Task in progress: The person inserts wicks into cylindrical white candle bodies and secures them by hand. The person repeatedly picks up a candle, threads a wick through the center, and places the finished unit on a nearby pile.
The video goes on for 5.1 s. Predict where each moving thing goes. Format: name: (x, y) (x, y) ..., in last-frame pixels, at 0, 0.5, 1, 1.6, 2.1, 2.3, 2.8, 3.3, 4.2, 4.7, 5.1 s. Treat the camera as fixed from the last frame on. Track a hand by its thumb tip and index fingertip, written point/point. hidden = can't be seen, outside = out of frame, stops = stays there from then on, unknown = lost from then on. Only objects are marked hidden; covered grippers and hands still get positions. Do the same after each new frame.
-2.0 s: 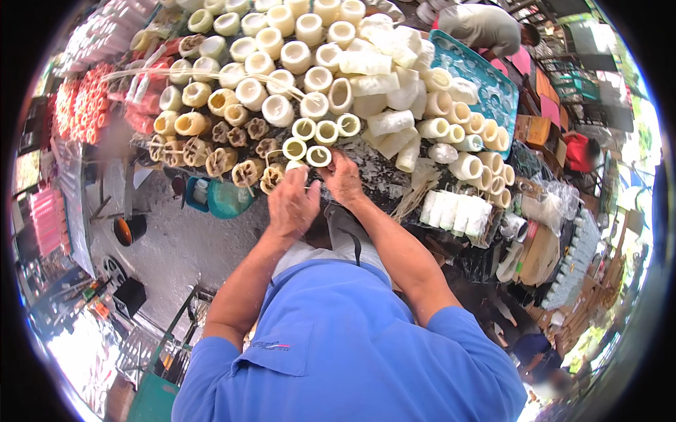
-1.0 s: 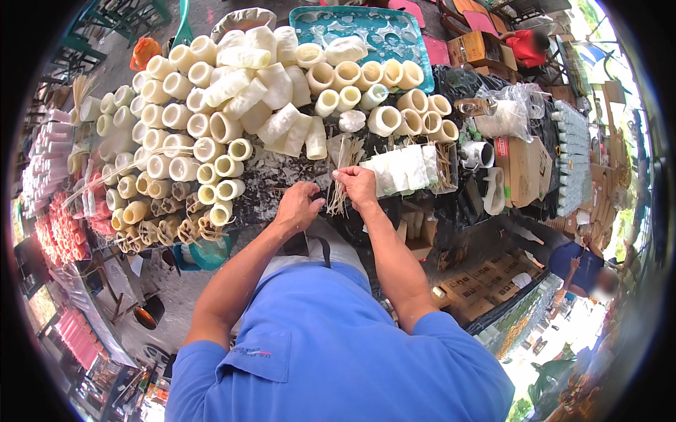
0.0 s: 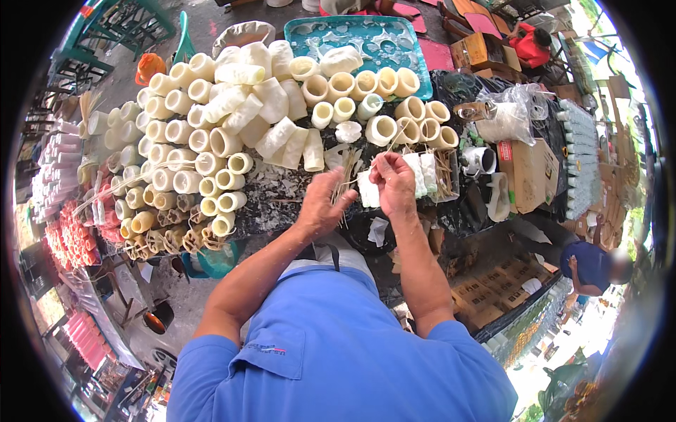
white cylindrical candle body: (314, 150) (314, 150) (311, 177) (289, 210) (282, 209) (275, 211) (278, 212) (278, 212) (282, 215) (286, 216) (289, 216)
thin waxed wick: (384, 154) (380, 163) (350, 177) (301, 201) (301, 180) (301, 173) (288, 212) hidden hidden hidden hidden
left hand: (343, 192)/(336, 176) (323, 169)/(304, 167) (311, 200)/(297, 176) (300, 218)/(296, 200) (295, 216)/(290, 198) (294, 217)/(284, 201) (291, 216)/(287, 201) (291, 217)/(285, 200) (300, 227)/(290, 198) stops
right hand: (379, 155)/(378, 156) (378, 154)/(378, 154) (311, 186)/(309, 174) (299, 215)/(296, 203) (298, 201)/(295, 187) (312, 191)/(308, 168) (307, 216)/(303, 213) (296, 221)/(299, 218) (297, 218)/(291, 214) (300, 222)/(297, 215) (302, 220)/(300, 214)

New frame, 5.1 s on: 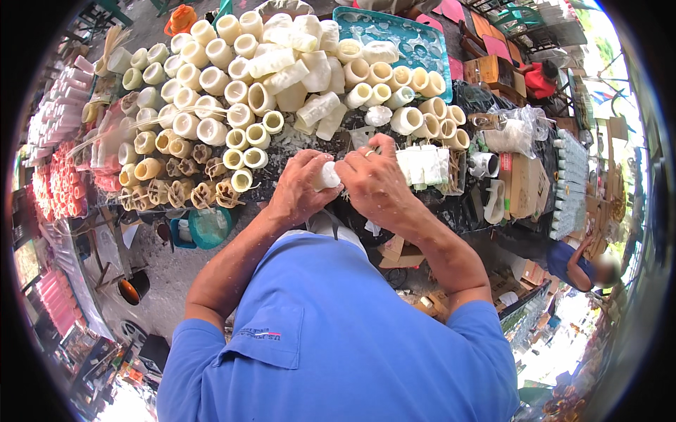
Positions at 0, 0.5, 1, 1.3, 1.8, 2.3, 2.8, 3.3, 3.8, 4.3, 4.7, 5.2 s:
white cylindrical candle body: (327, 175) (327, 175) (328, 174) (326, 175) (322, 176) (327, 183) (308, 153) (314, 150) (309, 161) (316, 168) (311, 174) (263, 181)
thin waxed wick: hidden hidden hidden hidden hidden hidden (334, 120) (315, 112) (301, 133) (293, 142) (339, 194) hidden
left hand: (333, 190)/(330, 158) (334, 190)/(331, 157) (335, 187)/(331, 157) (334, 188)/(330, 157) (330, 190)/(329, 156) (330, 201)/(335, 153) (301, 128)/(311, 134) (294, 129)/(305, 131) (293, 144)/(303, 147) (296, 150)/(302, 149) (295, 164)/(301, 163) (271, 194)/(270, 189)
right hand: (345, 177)/(343, 172) (346, 175)/(346, 173) (342, 173)/(347, 173) (340, 175)/(341, 177) (337, 179)/(337, 179) (341, 186)/(341, 186) (367, 139)/(375, 124) (318, 162)/(321, 153) (317, 175)/(319, 166) (341, 197)/(341, 198) (329, 217)/(335, 186) (275, 187)/(270, 169)

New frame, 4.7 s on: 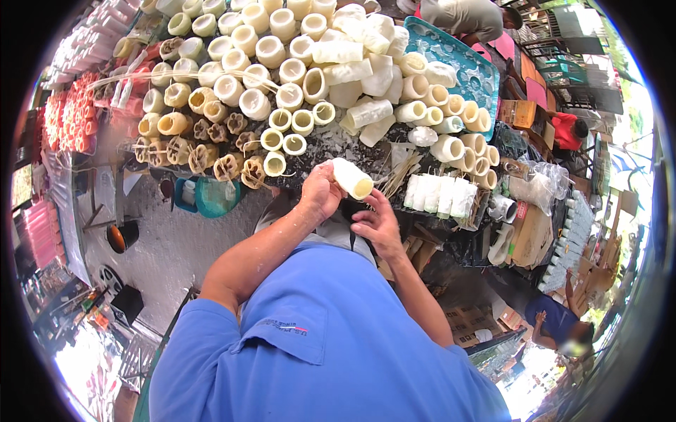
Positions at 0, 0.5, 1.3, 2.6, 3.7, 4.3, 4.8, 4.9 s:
white cylindrical candle body: (352, 178) (300, 171) stops
white cylindrical candle body: (370, 113) (370, 113) (375, 160) (367, 189) stops
thin waxed wick: hidden hidden hidden (391, 160) (382, 187) hidden hidden hidden
left hand: (330, 161)/(336, 161) (296, 183)/(295, 177) (336, 205)/(335, 178) (362, 208)/(361, 185) (366, 207)/(361, 186) (362, 204)/(364, 182) stops
right hand: (354, 224)/(365, 194) (304, 177)/(303, 158) (379, 171)/(372, 168) (401, 154)/(399, 151) (392, 192)/(392, 186) (378, 196)/(379, 192) (374, 195)/(374, 193) (372, 197)/(371, 194)

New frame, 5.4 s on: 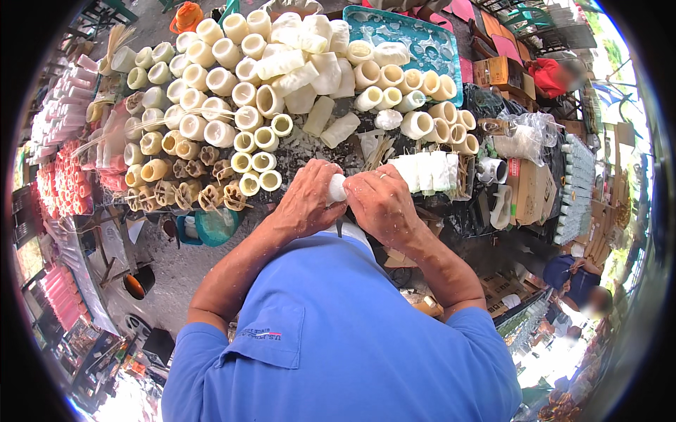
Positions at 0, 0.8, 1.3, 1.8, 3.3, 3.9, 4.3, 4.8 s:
white cylindrical candle body: (336, 188) (335, 192) (336, 193) (338, 197) (329, 161) (343, 159) (328, 167) (345, 163)
left hand: (343, 204)/(339, 173) (346, 212)/(339, 175) (349, 214)/(341, 176) (354, 214)/(346, 181) (314, 141)/(325, 144) (323, 141)/(338, 149) (315, 146)/(326, 155) (324, 140)/(335, 139)
right hand: (352, 191)/(351, 189) (353, 191)/(353, 188) (356, 197)/(352, 191) (356, 199)/(350, 194) (339, 169)/(338, 168) (347, 166)/(349, 159) (335, 173)/(333, 157) (346, 181)/(350, 162)

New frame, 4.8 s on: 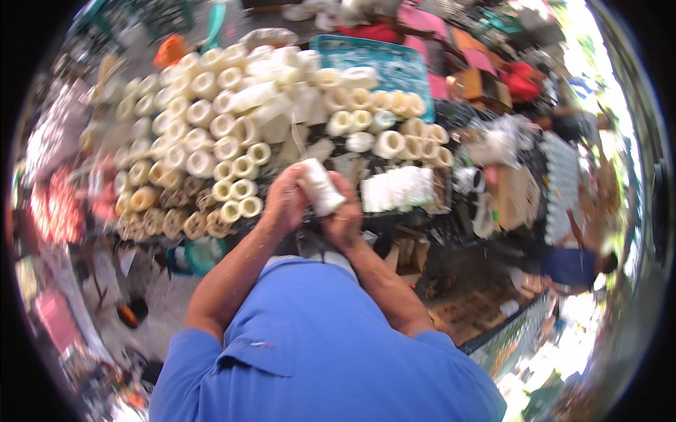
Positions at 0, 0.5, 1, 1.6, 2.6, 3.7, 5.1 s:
white cylindrical candle body: (320, 187) (312, 193) (319, 203) (349, 207) (267, 177) (265, 170) (265, 170)
white cylindrical candle body: (319, 151) (319, 151) (319, 151) (319, 151) (319, 151) (331, 155) (304, 197)
thin waxed wick: (297, 140) (277, 164) (350, 217) (380, 209) (273, 175) (272, 156) (272, 156)
left hand: (298, 165)/(308, 164) (296, 181)/(294, 172) (299, 196)/(302, 195) (308, 179)/(282, 163) (301, 223)/(294, 203) (313, 194)/(311, 189) (318, 202)/(310, 195)
right hand: (321, 203)/(322, 185) (350, 226)/(348, 226) (334, 233)/(339, 208) (347, 218)/(356, 201) (270, 185)/(271, 165) (341, 164)/(339, 155) (337, 160)/(335, 157)

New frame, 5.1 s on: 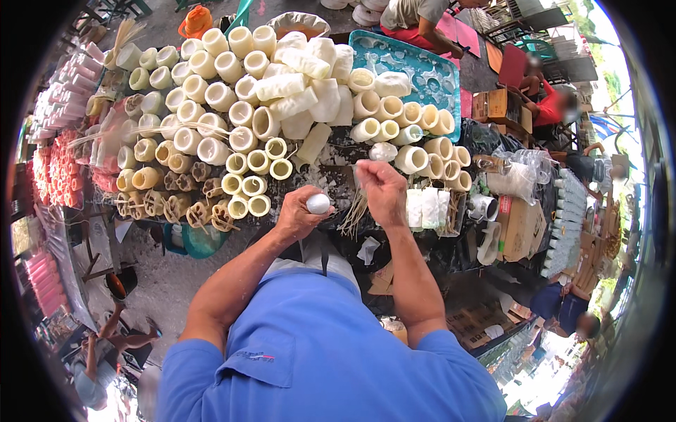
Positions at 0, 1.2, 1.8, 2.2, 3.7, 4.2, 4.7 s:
left hand: (331, 210)/(324, 202) (329, 212)/(328, 197) (334, 213)/(329, 194) (333, 215)/(330, 196) (331, 215)/(330, 195) (330, 216)/(328, 193) (334, 210)/(327, 185)
right hand: (359, 172)/(358, 168) (335, 211)/(333, 206) (335, 212)/(333, 209) (334, 217)/(333, 212) (338, 210)/(338, 211) (330, 205)/(330, 204) (340, 193)/(335, 183)

